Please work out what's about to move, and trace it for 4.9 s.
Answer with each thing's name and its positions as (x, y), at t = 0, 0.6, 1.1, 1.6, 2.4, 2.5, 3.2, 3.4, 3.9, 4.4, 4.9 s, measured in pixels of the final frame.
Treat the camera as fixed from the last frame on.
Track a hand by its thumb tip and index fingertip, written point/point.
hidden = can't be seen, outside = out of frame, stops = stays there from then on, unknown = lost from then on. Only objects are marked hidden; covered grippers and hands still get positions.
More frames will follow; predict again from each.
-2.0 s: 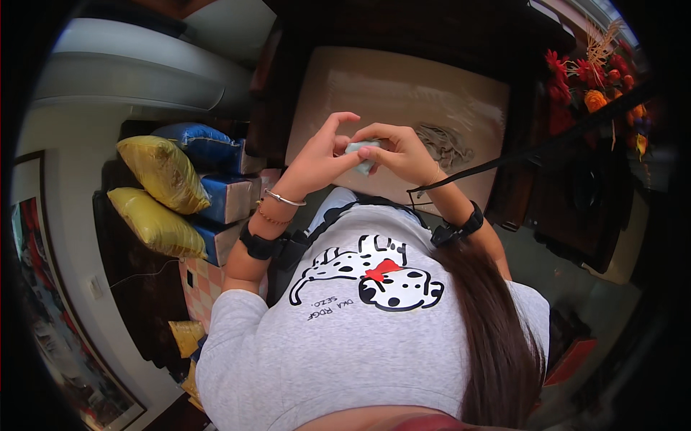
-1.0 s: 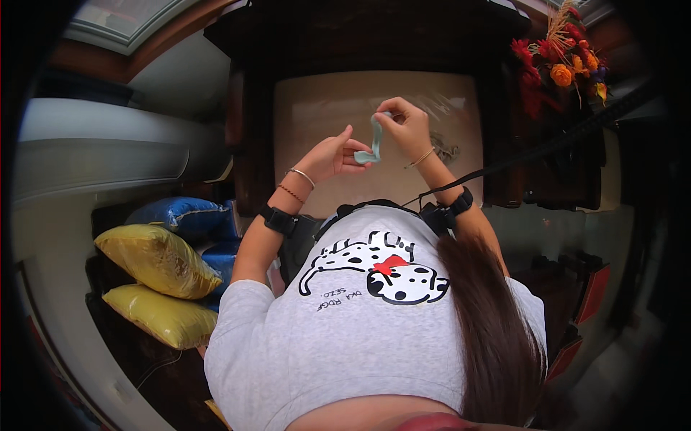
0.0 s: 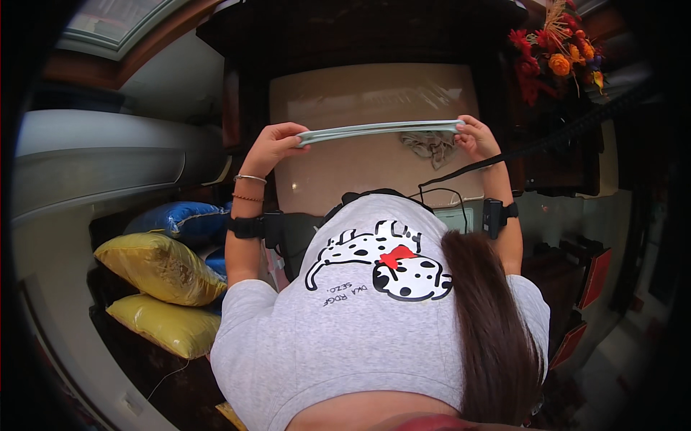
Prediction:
mint green slime: (380, 128) (374, 137) (368, 145) (383, 123) (357, 162) (357, 163) (364, 154) (371, 160) (374, 152) (363, 155) (366, 159)
left hand: (303, 134)/(311, 128) (366, 135)/(370, 129) (354, 149)/(363, 143) (297, 141)/(307, 122) (352, 165)/(365, 133) (351, 167)/(366, 134) (298, 159)/(308, 137) (339, 154)/(355, 142) (331, 157)/(336, 154) (362, 140)/(355, 131) (361, 153)/(381, 131)
right hand: (457, 122)/(457, 116) (374, 134)/(379, 123) (386, 137)/(381, 128) (467, 112)/(470, 106) (375, 152)/(368, 136) (373, 153)/(365, 138) (439, 150)/(438, 145) (418, 149)/(417, 145) (418, 143)/(421, 136) (374, 153)/(371, 144) (380, 151)/(377, 146)

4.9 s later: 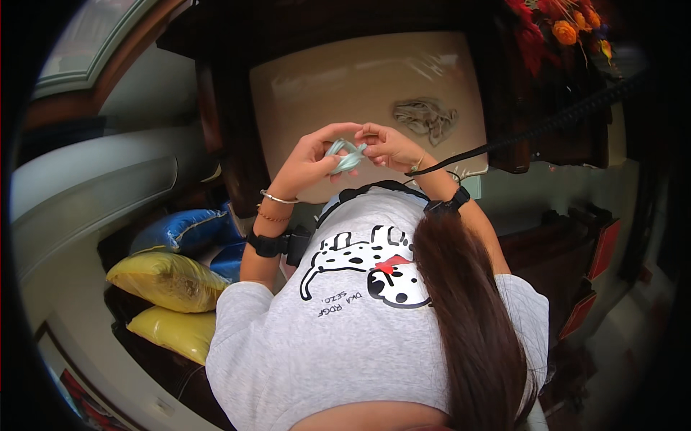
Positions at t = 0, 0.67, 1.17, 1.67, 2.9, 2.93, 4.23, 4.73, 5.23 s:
mint green slime: (348, 157) (315, 152) (329, 172) (350, 186) (356, 184) (356, 183) (391, 158) (394, 147) (385, 168)
left hand: (338, 157)/(359, 127) (311, 147)/(329, 127) (320, 166)/(330, 141) (341, 183)/(346, 155) (348, 182)/(349, 153) (350, 180)/(352, 151) (350, 192)/(340, 151) (375, 155)/(382, 149) (383, 176)/(387, 158)
right hand: (364, 144)/(361, 137) outside unknown

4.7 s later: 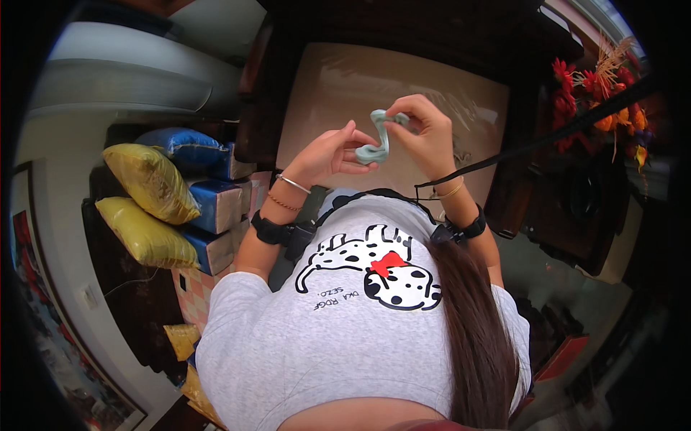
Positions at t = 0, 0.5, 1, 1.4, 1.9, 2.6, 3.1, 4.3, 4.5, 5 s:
mint green slime: (381, 138) (365, 152) (368, 155) (397, 130) (377, 130) (379, 139) (414, 138) (389, 136) (404, 138) (375, 150)
left hand: (362, 138)/(372, 138) (359, 155)/(372, 145) (337, 156)/(344, 143) (317, 133)/(326, 121) (376, 119)/(376, 106) (349, 143)/(359, 121) (370, 131)/(379, 122) (319, 149)/(331, 125) (325, 145)/(334, 142) (375, 138)/(383, 145)
right hand: (396, 118)/(399, 105) (385, 148)/(379, 127) (399, 154)/(396, 145) (474, 122)/(474, 117) (387, 137)/(386, 127) (416, 136)/(408, 126) (459, 121)/(458, 108) (467, 137)/(465, 125) (482, 130)/(485, 123) (394, 153)/(395, 143)

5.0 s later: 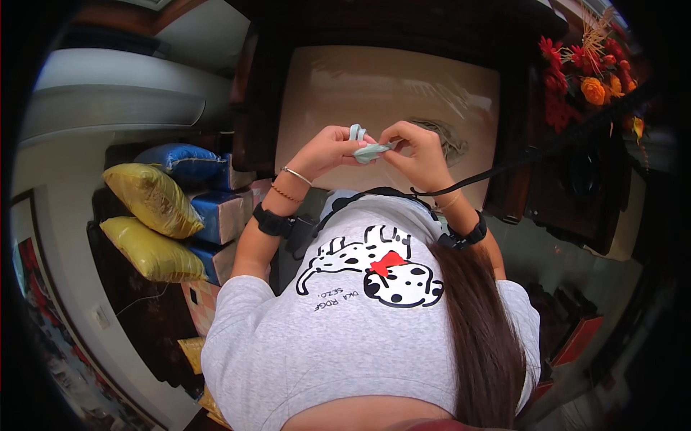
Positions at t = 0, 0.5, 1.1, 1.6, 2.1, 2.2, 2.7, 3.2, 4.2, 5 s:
mint green slime: (366, 147) (361, 159) (377, 132) (369, 145) (359, 160) (355, 158) (446, 117) (464, 125) (370, 124) (354, 134)
left hand: (365, 135)/(374, 141) (356, 164)/(368, 160) (285, 143)/(292, 140) (354, 120)/(370, 135) (351, 163)/(362, 159) (336, 163)/(344, 159) (234, 303)/(245, 265) unknown
right hand: (385, 148)/(385, 138) (381, 153)/(360, 133) (466, 121)/(465, 112) (365, 148)/(360, 138) (371, 145)/(360, 133) (383, 150)/(374, 144) (453, 114)/(452, 104) (465, 121)/(465, 117) (378, 119)/(377, 114) (360, 129)/(361, 124)

